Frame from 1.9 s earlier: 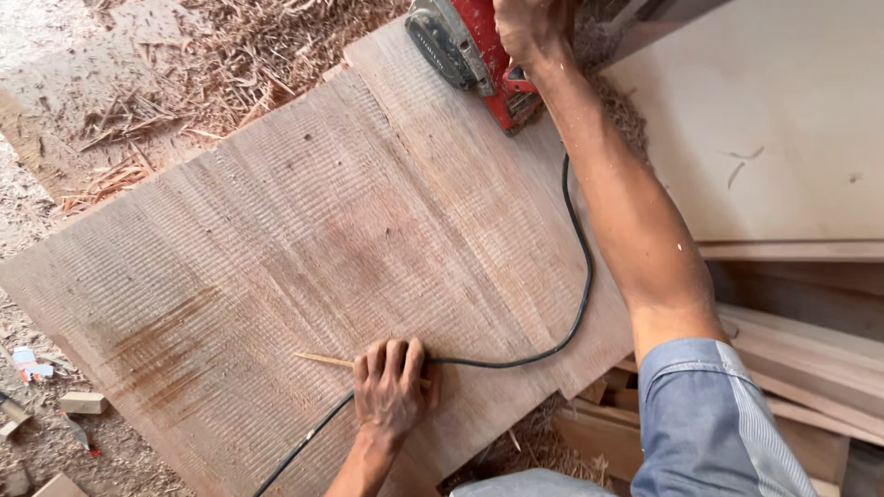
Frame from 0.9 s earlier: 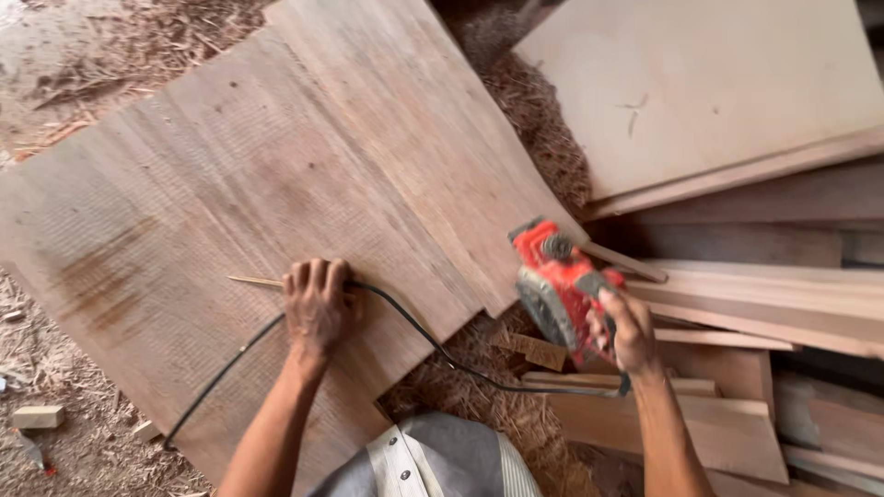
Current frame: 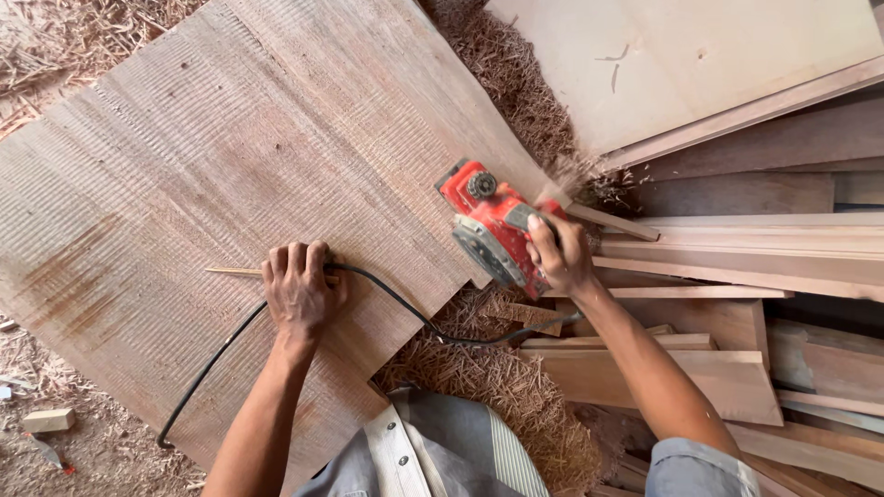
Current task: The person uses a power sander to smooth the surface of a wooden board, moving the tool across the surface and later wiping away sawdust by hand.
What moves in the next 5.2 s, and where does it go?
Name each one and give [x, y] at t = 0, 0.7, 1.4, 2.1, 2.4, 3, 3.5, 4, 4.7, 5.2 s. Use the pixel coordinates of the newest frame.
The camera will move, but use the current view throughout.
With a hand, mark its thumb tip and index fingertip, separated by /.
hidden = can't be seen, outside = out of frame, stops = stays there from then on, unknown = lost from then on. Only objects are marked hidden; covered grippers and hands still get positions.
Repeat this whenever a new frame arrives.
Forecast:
red electric planer: [497, 228] [437, 151] [355, 54] outside [392, 44] [520, 327] [488, 276] [447, 214] [371, 121] [307, 46]
black power cord: [363, 272] [361, 272] [365, 274] [358, 261] [364, 263] [348, 293] [359, 292] [359, 290] [361, 284] [356, 271]
thin wooden stick: [239, 271] [242, 270] [246, 273] [244, 267] [252, 264] [225, 268] [234, 265] [235, 263] [239, 254] [239, 249]
left hand: [338, 261]/[321, 250] [336, 273]/[324, 240] [344, 274]/[327, 239] [342, 271]/[324, 232] [344, 270]/[329, 247] [329, 255]/[318, 271] [335, 251]/[321, 268] [334, 249]/[323, 270] [338, 245]/[325, 263] [336, 238]/[324, 257]
right hand: [533, 221]/[522, 236] [470, 125]/[473, 161] outside/[382, 33] outside [449, 36]/[429, 68] [561, 336]/[539, 333] [522, 274]/[511, 283] [477, 204]/[477, 227] [395, 85]/[410, 125] outside/[336, 35]

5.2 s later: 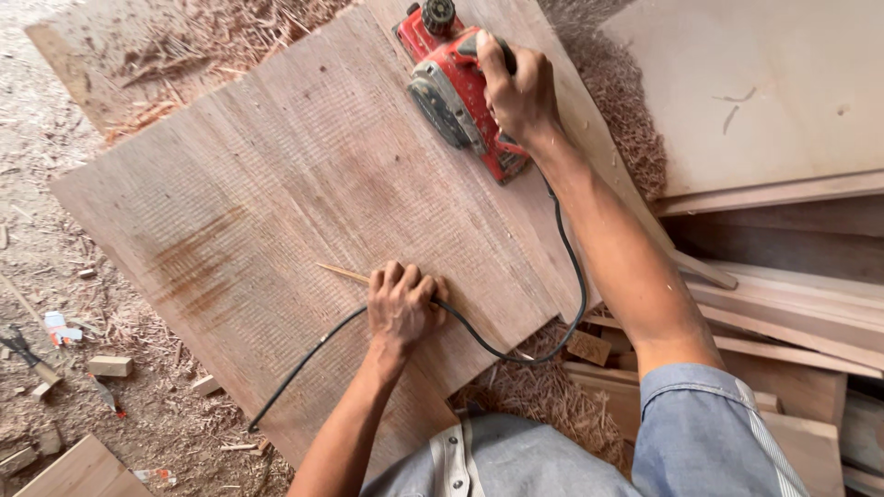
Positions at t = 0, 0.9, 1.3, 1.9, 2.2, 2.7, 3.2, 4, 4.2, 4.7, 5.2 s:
red electric planer: [457, 91] outside [544, 155] [578, 391] [561, 359] [533, 300] [494, 249] [454, 181] [432, 138] [375, 40] outside
black power cord: [454, 312] [461, 298] [450, 309] [383, 318] [384, 313] [391, 318] [375, 309] [391, 292] [391, 291] [394, 285] [391, 284]
thin wooden stick: [347, 273] [353, 266] [354, 264] [249, 319] [256, 313] [264, 315] [253, 312] [257, 292] [257, 289] stops
left hand: [439, 276]/[424, 292] [441, 270]/[427, 284] [441, 279]/[430, 280] [356, 282]/[341, 292] [356, 280]/[341, 289] [360, 283]/[345, 292] [350, 283]/[334, 285] [357, 260]/[344, 269] stops
right hand: [483, 36]/[486, 82] outside [612, 163]/[581, 191] [624, 407]/[596, 388] [599, 367]/[580, 365] [570, 298]/[563, 311] [525, 221]/[523, 249] [479, 136]/[479, 167] [454, 84]/[453, 114] outside/[386, 4] outside

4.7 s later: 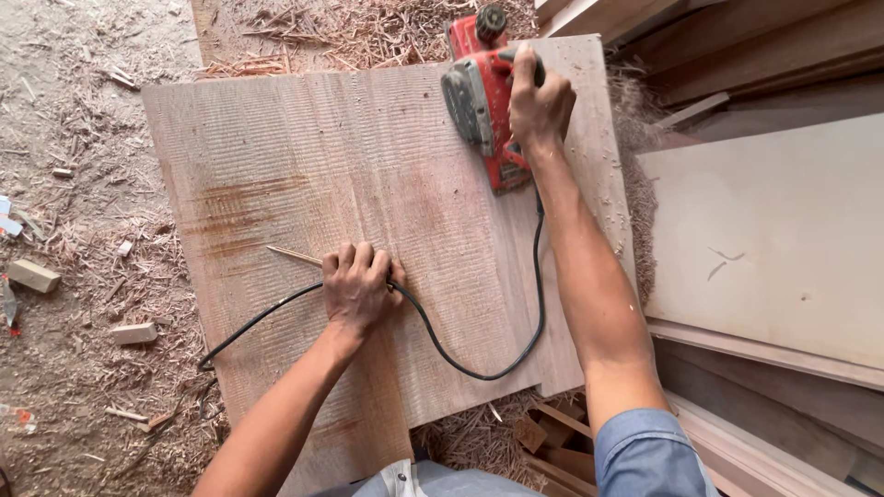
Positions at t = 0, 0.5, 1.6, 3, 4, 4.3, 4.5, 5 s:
red electric planer: [486, 99] [475, 51] [513, 427] [492, 245] [460, 105] [481, 135] [498, 159] [511, 450]
black power cord: [414, 304] [414, 302] [384, 333] [397, 344] [401, 337] [405, 335] [399, 338] [382, 349]
thin wooden stick: [297, 255] [298, 262] [288, 278] [296, 283] [297, 275] [297, 275] [299, 273] [287, 282]
left hand: [396, 262]/[381, 270] [393, 264]/[379, 274] [380, 293]/[364, 295] [388, 297]/[374, 300] [390, 294]/[374, 298] [391, 293]/[376, 298] [391, 295]/[376, 299] [368, 322]/[362, 315]
right hand: [525, 44]/[504, 77] outside/[501, 21] [548, 454]/[526, 440] [531, 229]/[519, 251] [501, 40]/[493, 71] unknown

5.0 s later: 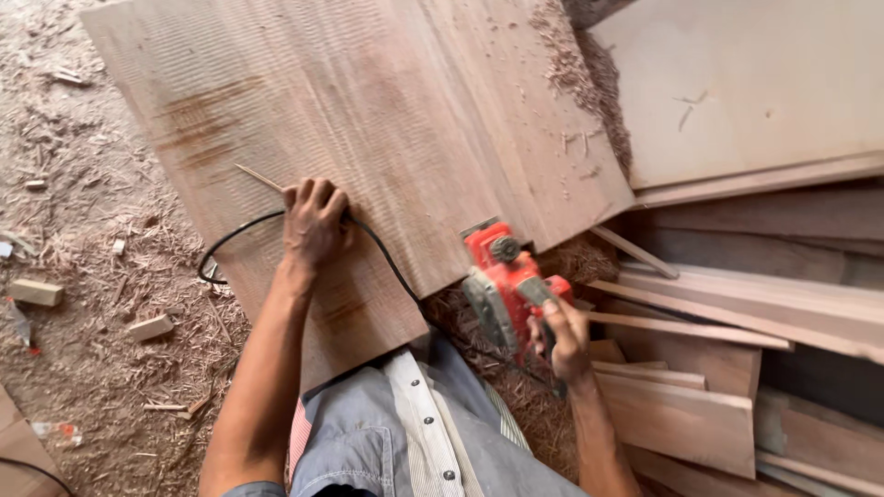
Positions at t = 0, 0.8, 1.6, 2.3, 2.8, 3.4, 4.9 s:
red electric planer: [511, 290] [470, 226] [425, 101] [377, 16] [437, 138] [508, 279] [398, 127]
black power cord: [370, 233] [370, 235] [374, 235] [375, 230] [378, 224] [308, 324] [311, 285]
left hand: [351, 210]/[343, 203] [350, 208]/[336, 212] [353, 209]/[339, 209] [354, 209]/[341, 208] [356, 204]/[338, 210] [243, 261]/[235, 256] [247, 222]/[239, 222]
right hand: [549, 302]/[527, 299] [497, 232]/[488, 251] [453, 75]/[451, 108] outside unknown

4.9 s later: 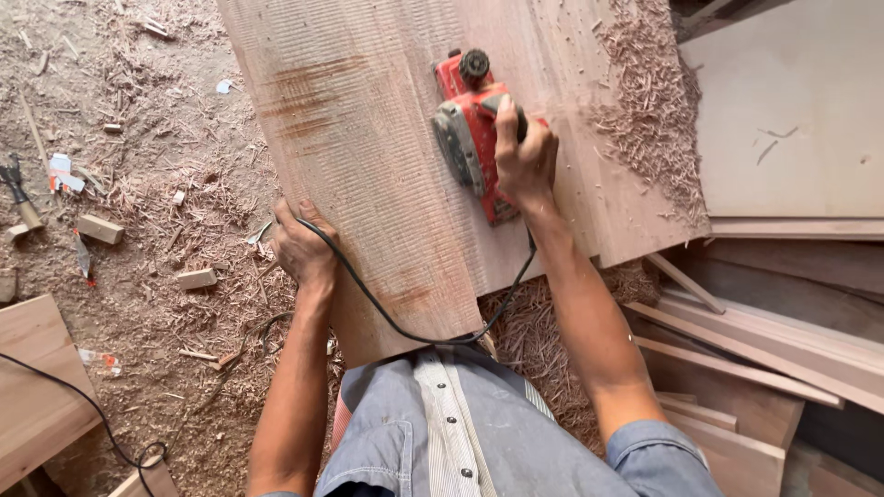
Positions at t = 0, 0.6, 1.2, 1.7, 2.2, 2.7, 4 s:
red electric planer: [477, 134] [446, 19] outside [537, 160] [519, 358] [488, 344] [436, 123]
black power cord: [352, 273] [365, 268] [378, 249] [360, 364] [363, 350] [351, 325] [373, 325]
left hand: [303, 202]/[293, 200] [307, 203]/[289, 196] [307, 201]/[293, 198] [260, 263]/[260, 235] [303, 277]/[309, 266] [306, 255]/[304, 239] [326, 253]/[312, 242]
right hand: [508, 100]/[502, 127] outside outside [577, 179]/[562, 173] [546, 369]/[528, 370] [506, 346]/[499, 357] [455, 76]/[457, 107]

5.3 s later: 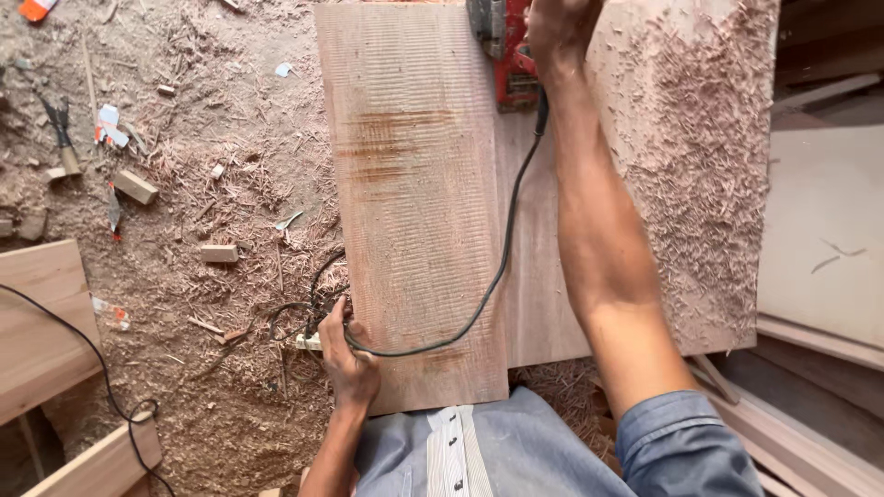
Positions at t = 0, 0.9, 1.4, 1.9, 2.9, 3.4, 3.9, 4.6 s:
red electric planer: [506, 44] [485, 468] [482, 441] [488, 371] [497, 202] [485, 88] [480, 34] [495, 443]
black power cord: [417, 351] [370, 453] [357, 453] [360, 449] [405, 418] [426, 372] [425, 338] [376, 439]
left hand: [353, 323]/[344, 300] [329, 340]/[360, 308] [331, 326]/[365, 303] [338, 322]/[366, 304] [376, 310]/[367, 289] [384, 311]/[366, 289] [372, 309]/[365, 290] [349, 318]/[369, 309]
right hand: outside outside/[493, 488] [499, 464]/[491, 456] [509, 380]/[501, 383] [535, 175]/[524, 186] [521, 28]/[508, 63] outside [523, 472]/[506, 464]

